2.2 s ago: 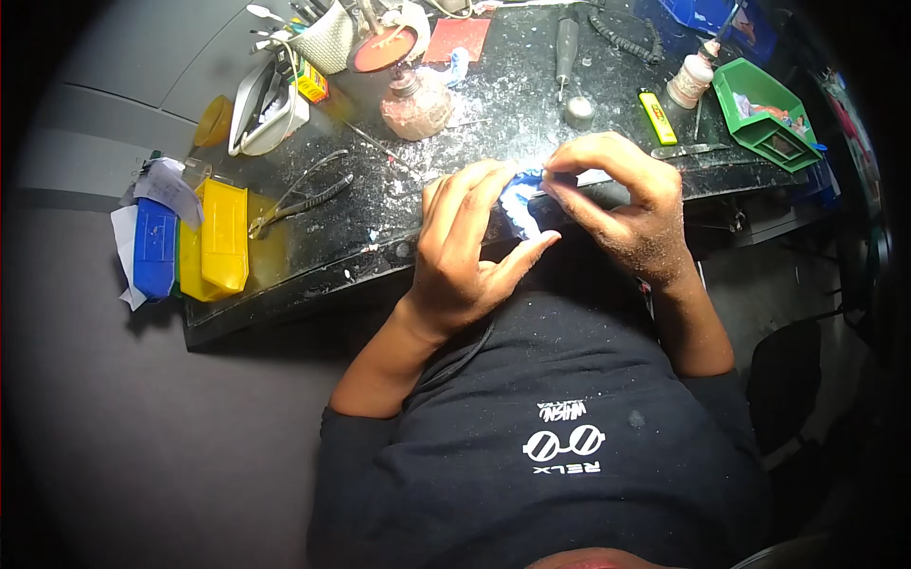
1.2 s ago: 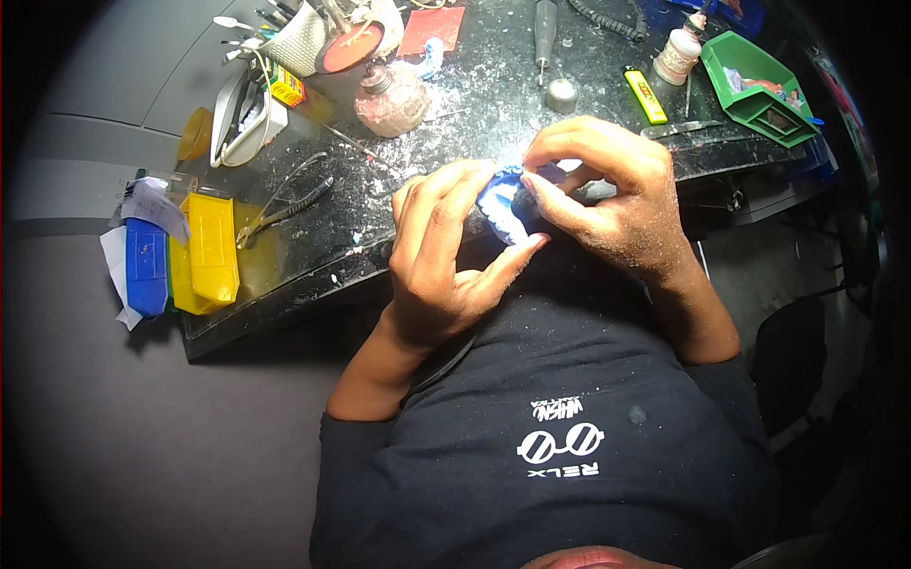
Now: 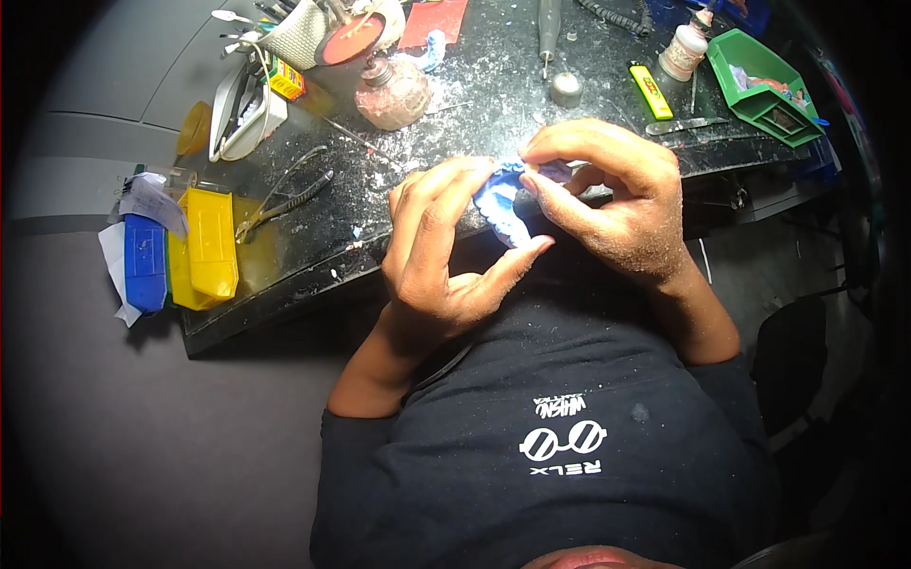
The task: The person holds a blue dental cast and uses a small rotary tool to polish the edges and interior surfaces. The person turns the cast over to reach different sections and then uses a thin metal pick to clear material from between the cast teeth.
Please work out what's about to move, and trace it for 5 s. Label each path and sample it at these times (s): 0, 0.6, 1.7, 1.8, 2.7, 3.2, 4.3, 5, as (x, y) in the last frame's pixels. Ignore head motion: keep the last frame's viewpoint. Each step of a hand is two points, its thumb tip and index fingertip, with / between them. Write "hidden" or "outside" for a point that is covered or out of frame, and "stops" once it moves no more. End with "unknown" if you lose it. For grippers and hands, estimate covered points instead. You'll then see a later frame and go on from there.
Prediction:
blue dental cast: (506, 196) (509, 198) (478, 204) (475, 207) (460, 228) (459, 225) (462, 222) (449, 223)
small ivory artificial tooth: (527, 166) (530, 170) (509, 216) (506, 219) (485, 244) (495, 235) (503, 228) (480, 234)
right hand: (538, 179)/(530, 154) (543, 183)/(536, 158) (534, 253)/(532, 194) (529, 259)/(531, 201) (504, 286)/(512, 230) (518, 274)/(519, 217) (520, 259)/(516, 215) (509, 271)/(510, 223)

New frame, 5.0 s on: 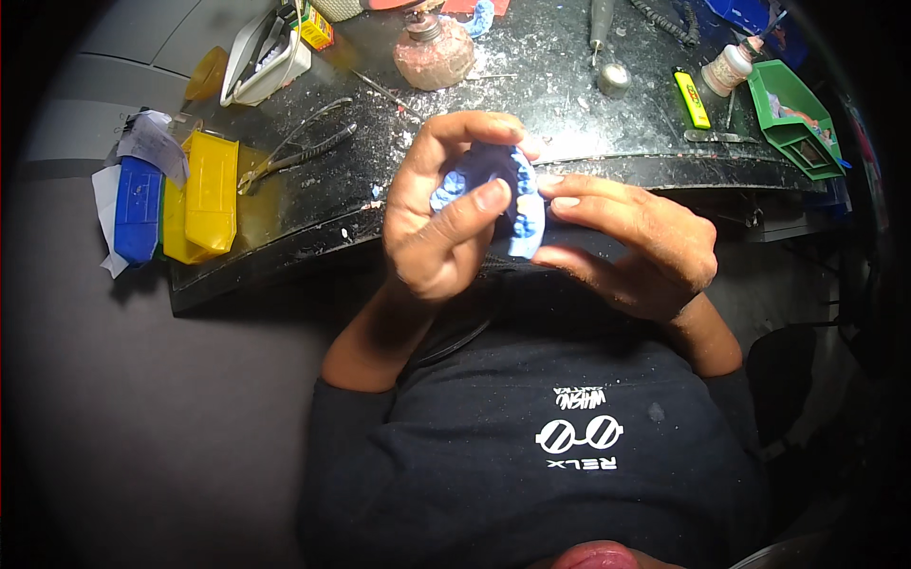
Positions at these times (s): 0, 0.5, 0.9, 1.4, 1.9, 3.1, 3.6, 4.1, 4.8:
blue dental cast: (494, 188) (503, 208) (505, 207) (539, 158) (548, 173) (571, 230) (568, 235) (533, 239) (511, 217)
small ivory artificial tooth: (527, 205) (498, 222) (505, 225) (529, 160) hidden hidden hidden hidden (542, 188)
left hand: (495, 193)/(501, 128) (449, 135)/(526, 133) (455, 133)/(540, 130) (434, 150)/(520, 89) (500, 158)/(528, 102) (526, 190)/(578, 168) (521, 189)/(576, 165) (499, 157)/(594, 196) (486, 153)/(606, 196)
right hand: (546, 249)/(561, 197) (545, 229)/(551, 173) (548, 233)/(558, 182) (549, 209)/(588, 165) (583, 179)/(601, 142) (579, 212)/(581, 174) (578, 218)/(579, 182) (575, 211)/(571, 181) (562, 210)/(560, 165)

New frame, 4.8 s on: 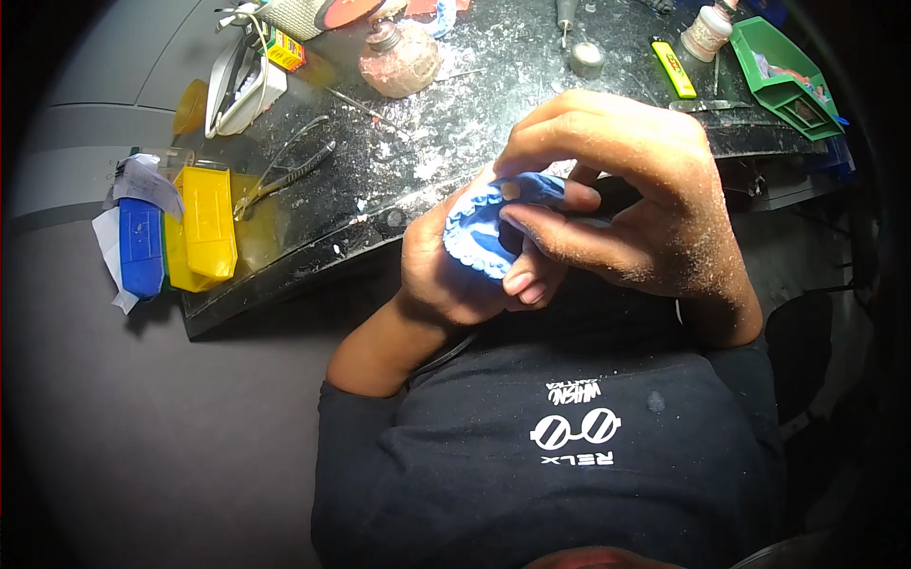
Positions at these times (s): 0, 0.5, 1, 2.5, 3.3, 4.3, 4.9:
blue dental cast: (487, 220) (486, 221) (487, 217) (479, 184) (474, 252) (470, 155) (478, 152)
small ivory artificial tooth: (510, 189) (510, 187) (510, 184) (492, 206) (450, 276) (503, 161) (530, 128)
left hand: (453, 158)/(584, 186) (457, 159)/(581, 186) (453, 156)/(582, 177) (409, 146)/(491, 109) (451, 182)/(507, 177) (400, 159)/(440, 107) (519, 198)/(441, 119)
right hand: (535, 208)/(524, 163) (543, 203)/(535, 177) (543, 208)/(532, 170) (558, 248)/(588, 171) (543, 279)/(545, 229) (547, 210)/(551, 154) (545, 141)/(539, 122)

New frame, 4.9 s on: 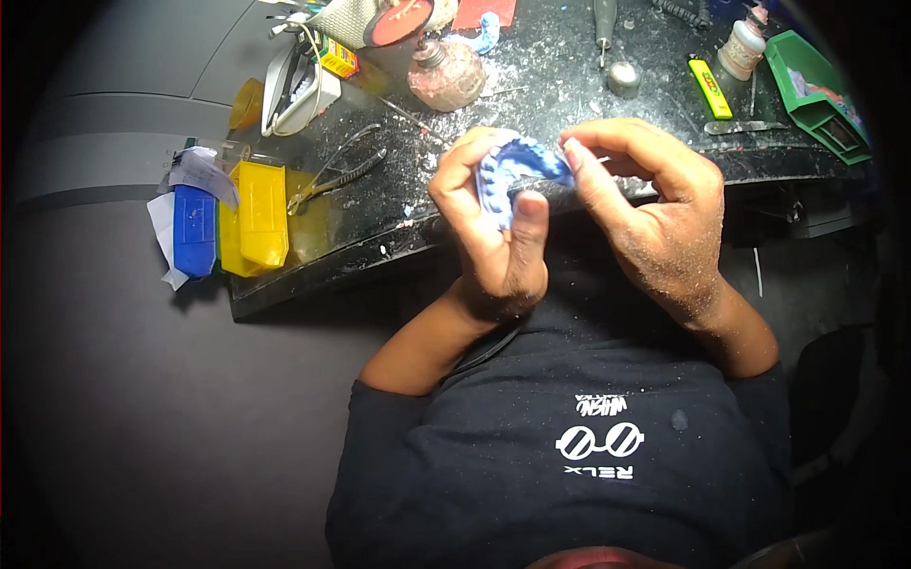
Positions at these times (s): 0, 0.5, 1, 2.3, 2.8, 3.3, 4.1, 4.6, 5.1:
blue dental cast: (514, 169) (496, 148) stops
small ivory artificial tooth: (564, 148) (593, 143) (523, 175) (452, 232) (453, 230) (454, 233) (460, 233) stops
gray rotary tool handpiece: (604, 18) (604, 18) (604, 18) (563, 147) (544, 171) (541, 177) (538, 180) (532, 181) (530, 181)
left hand: (548, 215)/(481, 137) (509, 152)/(489, 118) (530, 183)/(516, 163) (464, 239)/(415, 225) (470, 232)/(424, 223) (469, 234)/(425, 233) (472, 226)/(434, 227) stops
right hand: (578, 161)/(573, 142) (603, 149)/(594, 136) (570, 117)/(574, 103) (515, 271)/(552, 136) (500, 257)/(546, 162) (503, 255)/(543, 165) (506, 246)/(549, 164) stops

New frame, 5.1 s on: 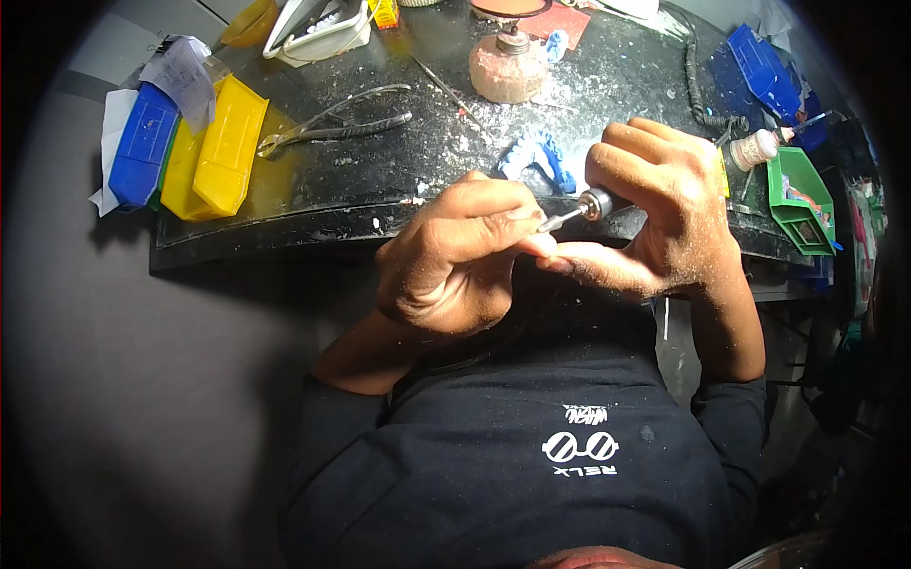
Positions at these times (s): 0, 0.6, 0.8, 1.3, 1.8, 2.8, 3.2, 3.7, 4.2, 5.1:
blue dental cast: (537, 155) (537, 155) (537, 155) (537, 155) (537, 155) (589, 210) (608, 222) (612, 229) stops
small ivory artificial tooth: (539, 228) (539, 229) (539, 219) (542, 207) (587, 227) (613, 194) (609, 208) hidden hidden (589, 205)
gray rotary tool handpiece: (604, 202) (680, 80) (655, 45) (662, 73) (650, 58) stops
left hand: (537, 226)/(532, 218) (534, 234)/(525, 227) (533, 232)/(521, 218) (526, 220)/(525, 198) (568, 226)/(582, 217) (576, 225)/(566, 148) (586, 245)/(576, 149) (586, 258)/(574, 154) (587, 262)/(574, 157) (582, 227)/(579, 185)
right hand: (551, 258)/(617, 190) (644, 98)/(647, 63) (649, 55)/(637, 37) (674, 85)/(658, 62) (598, 241)/(608, 228) (621, 216)/(633, 189) (610, 220)/(633, 159) (608, 236)/(625, 198) (611, 237)/(625, 214) (614, 248)/(613, 206)

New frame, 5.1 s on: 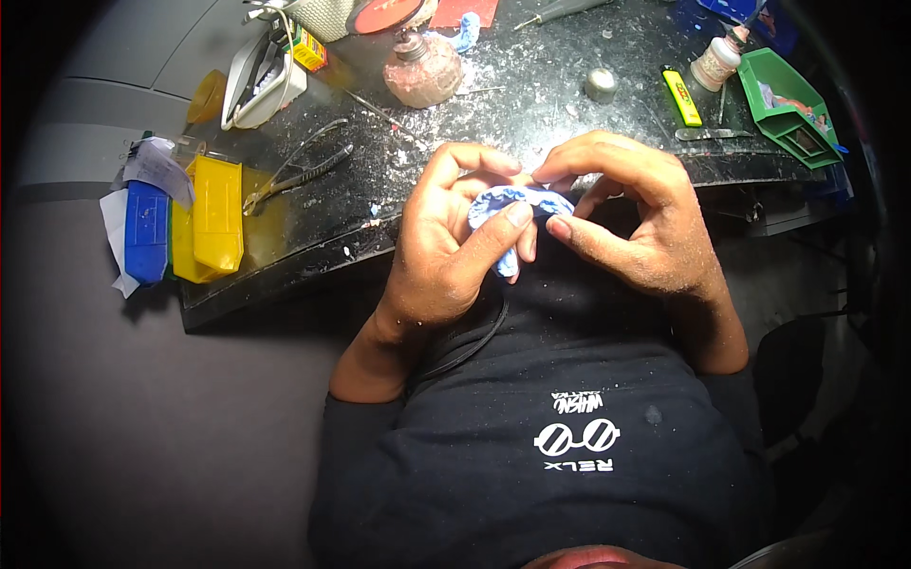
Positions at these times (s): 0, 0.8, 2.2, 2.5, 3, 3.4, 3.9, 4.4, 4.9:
blue dental cast: (512, 211) (496, 210) (542, 183) (545, 184) (544, 187) (535, 193) (534, 198) (535, 188) (531, 177)
small ivory artificial tooth: (522, 181) hidden (545, 159) (545, 160) (542, 165) (545, 177) (551, 195) (552, 190) (545, 180)
left hand: (520, 206)/(510, 164) (492, 199)/(496, 154) (503, 160)/(533, 133) (508, 161)/(532, 134) (511, 165)/(528, 136) (515, 184)/(515, 131) (529, 214)/(506, 141) (532, 216)/(491, 156) (524, 201)/(487, 143)
right hand: (562, 217)/(546, 175) (562, 230)/(558, 195) (578, 233)/(567, 150) (577, 239)/(556, 153) (579, 233)/(546, 162) (577, 247)/(564, 165) (584, 242)/(569, 177) (597, 217)/(576, 164) (593, 205)/(569, 158)

